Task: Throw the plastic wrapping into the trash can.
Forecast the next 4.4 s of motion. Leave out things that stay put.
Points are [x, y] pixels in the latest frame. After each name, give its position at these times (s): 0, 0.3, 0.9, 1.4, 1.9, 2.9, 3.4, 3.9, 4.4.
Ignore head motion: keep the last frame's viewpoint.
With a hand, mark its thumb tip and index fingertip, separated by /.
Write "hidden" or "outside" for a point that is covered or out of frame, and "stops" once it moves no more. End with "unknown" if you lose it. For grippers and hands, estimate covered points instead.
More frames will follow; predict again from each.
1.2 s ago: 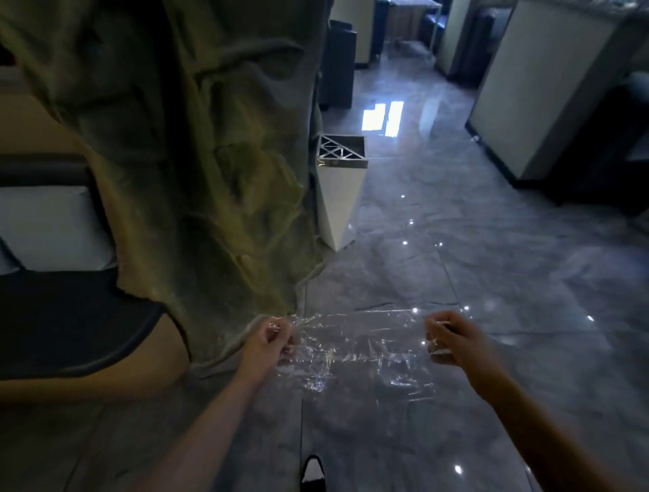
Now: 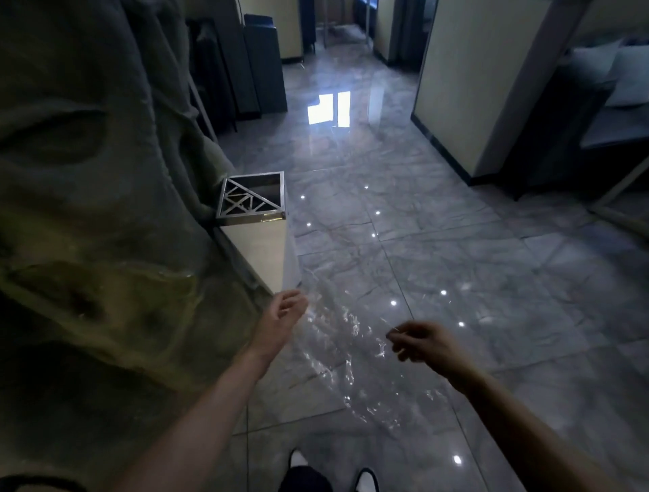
clear plastic wrapping: [350, 353] [347, 292] [324, 215] [356, 170] [350, 146] [281, 163] [283, 167] [283, 170] [286, 174]
left hand: [309, 302]/[302, 293] [326, 288]/[327, 289] [305, 207]/[308, 207] [336, 173]/[337, 171] [328, 154]/[329, 153] [282, 174]/[281, 177] [284, 181]/[283, 179] [277, 179]/[279, 183] [281, 179]/[278, 187]
right hand: [392, 336]/[387, 338] [380, 276]/[374, 278] [353, 204]/[351, 207] [380, 161]/[380, 165] [366, 133]/[365, 137] [281, 146]/[282, 148] [278, 155]/[280, 147] [277, 159]/[278, 159] [276, 162]/[276, 165]

